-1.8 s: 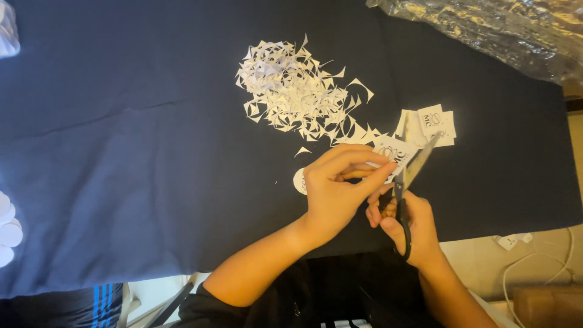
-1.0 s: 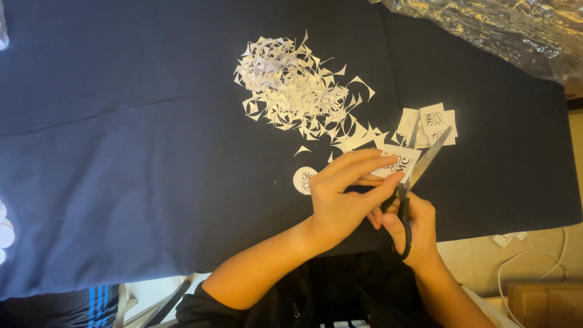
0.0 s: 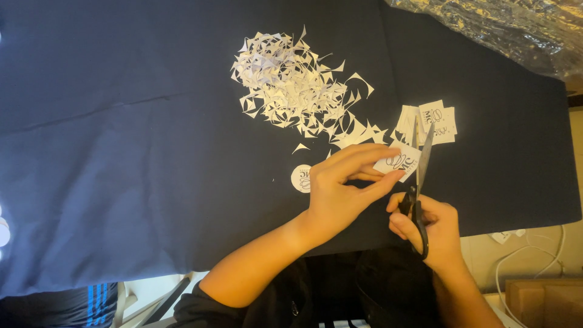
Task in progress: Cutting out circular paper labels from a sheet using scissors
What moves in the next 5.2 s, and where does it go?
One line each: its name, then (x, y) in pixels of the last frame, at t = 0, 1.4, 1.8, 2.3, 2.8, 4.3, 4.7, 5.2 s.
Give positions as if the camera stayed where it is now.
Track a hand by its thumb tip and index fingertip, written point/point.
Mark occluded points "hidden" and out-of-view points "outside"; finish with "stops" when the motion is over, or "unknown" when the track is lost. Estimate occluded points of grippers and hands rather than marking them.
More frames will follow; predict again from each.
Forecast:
black-handled scissors: (414, 193) (428, 196) stops
left hand: (400, 172)/(395, 148) (397, 171)/(390, 136) (402, 178)/(401, 156) (399, 172)/(399, 147) (392, 167)/(391, 148) (400, 178)/(404, 149) (402, 179)/(404, 149) (401, 176)/(401, 145)
right hand: (386, 214)/(386, 210) (400, 214)/(405, 218) (405, 216)/(404, 215) (405, 216)/(408, 221) (403, 220)/(404, 219) (405, 218)/(402, 215) (403, 214)/(403, 213) (405, 214)/(410, 220)

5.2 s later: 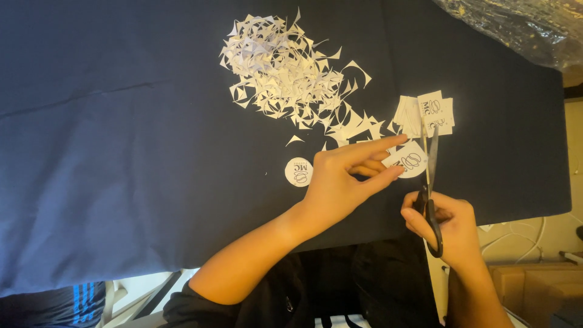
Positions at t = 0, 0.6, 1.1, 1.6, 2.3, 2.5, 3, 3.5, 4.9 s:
left hand: (401, 172)/(401, 140) (400, 173)/(404, 153) (393, 161)/(392, 135) (396, 170)/(394, 144) (401, 175)/(401, 147) (399, 169)/(397, 139) (399, 175)/(400, 148) (397, 172)/(400, 147) (396, 170)/(400, 151)
right hand: (401, 209)/(406, 216) (403, 211)/(406, 216) (396, 209)/(403, 218) (398, 210)/(395, 211) (403, 211)/(410, 220) (405, 213)/(411, 220) (404, 220)/(402, 216) stops

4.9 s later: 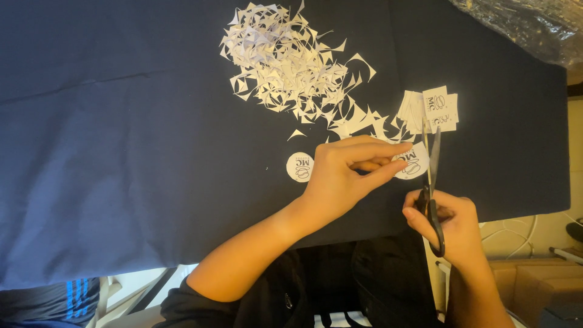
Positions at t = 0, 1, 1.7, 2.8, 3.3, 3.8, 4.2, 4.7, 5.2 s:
right hand: (403, 209)/(406, 214) (401, 213)/(397, 210) (400, 213)/(405, 218) (395, 202)/(386, 201) (396, 200)/(392, 202) (394, 203)/(395, 205) (402, 206)/(405, 212) (406, 207)/(407, 211) (406, 211)/(410, 215)

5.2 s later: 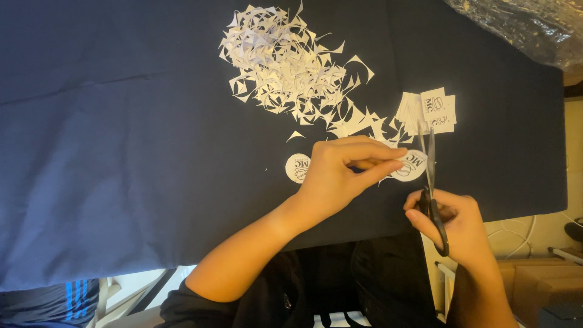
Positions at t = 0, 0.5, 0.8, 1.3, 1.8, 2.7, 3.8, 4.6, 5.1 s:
black-handled scissors: (430, 190) (430, 192) (430, 192) (425, 189) (402, 188) (393, 199) (409, 183) (428, 193) (446, 192)
white MC paper label: (409, 165) (407, 169) (404, 169) (400, 170) (328, 142) (308, 165) hidden hidden hidden
left hand: (399, 166)/(404, 154) (398, 168)/(404, 155) (396, 167)/(403, 153) (395, 169)/(403, 158) (321, 141)/(327, 127) (291, 201)/(311, 178) (289, 195)/(311, 184) (304, 178)/(318, 170) (391, 77)/(400, 75)
right hand: (405, 211)/(408, 216) (406, 212)/(412, 218) (409, 213)/(417, 221) (407, 211)/(417, 221) (423, 203)/(390, 227) (410, 221)/(387, 241) (416, 200)/(400, 217) (440, 218)/(418, 233) (454, 214)/(433, 228)

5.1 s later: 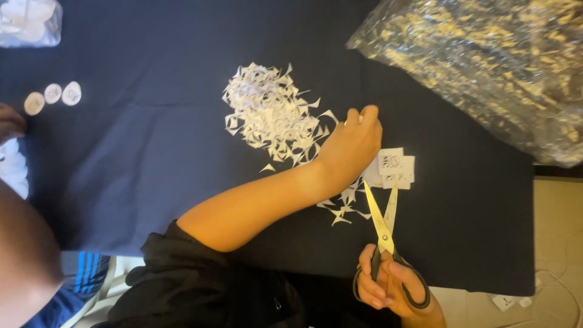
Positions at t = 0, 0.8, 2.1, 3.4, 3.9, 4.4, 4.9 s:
black-handled scissors: (385, 241) (436, 234) (330, 219) (377, 165) (342, 112) (336, 109) (328, 125)
white MC paper label: hidden (354, 126) (354, 126) (354, 126) (350, 123) (342, 131) (333, 141)
white MC paper label: (392, 161) hidden (330, 178) (300, 151) (255, 123) (257, 126) (257, 130)
left hand: (356, 130)/(364, 129) (368, 161)/(391, 158) (317, 182)/(319, 172) (288, 154)/(294, 144) (247, 131)/(245, 118) (246, 135)/(246, 121) (246, 137)/(246, 124)
right hand: (386, 262)/(368, 273) (437, 257)/(412, 263) (308, 238)/(308, 223) (342, 175)/(368, 158) (339, 136)/(348, 108) (343, 135)/(347, 109) (345, 152)/(340, 123)

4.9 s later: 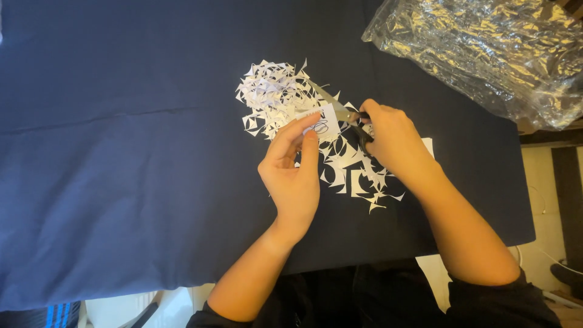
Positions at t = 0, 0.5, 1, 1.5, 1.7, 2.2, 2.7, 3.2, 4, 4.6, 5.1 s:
black-handled scissors: (352, 118) (389, 120) (399, 195) (401, 198) (401, 198) (402, 200) (405, 204) (411, 207) (415, 210) (414, 208) (398, 204)
white MC paper label: (321, 124) (317, 124) (386, 167) (391, 173) (390, 173) (389, 173) (391, 175) (398, 178) (396, 177) (391, 174) (385, 167)
left hand: (313, 132)/(317, 117) (312, 135)/(315, 120) (386, 171)/(390, 164) (389, 176)/(395, 169) (390, 177)/(395, 169) (390, 177)/(396, 170) (390, 179)/(396, 171) (397, 187)/(394, 161) (395, 184)/(399, 163) (392, 178)/(388, 157) (385, 170)/(383, 165)
right hand: (372, 142)/(364, 114) (378, 156)/(398, 127) (387, 232)/(375, 209) (393, 231)/(375, 209) (389, 229)/(375, 209) (383, 224)/(378, 214) (386, 226)/(383, 219) (392, 229)/(385, 220) (395, 230)/(395, 228) (395, 229)/(390, 226) (382, 227)/(371, 219)

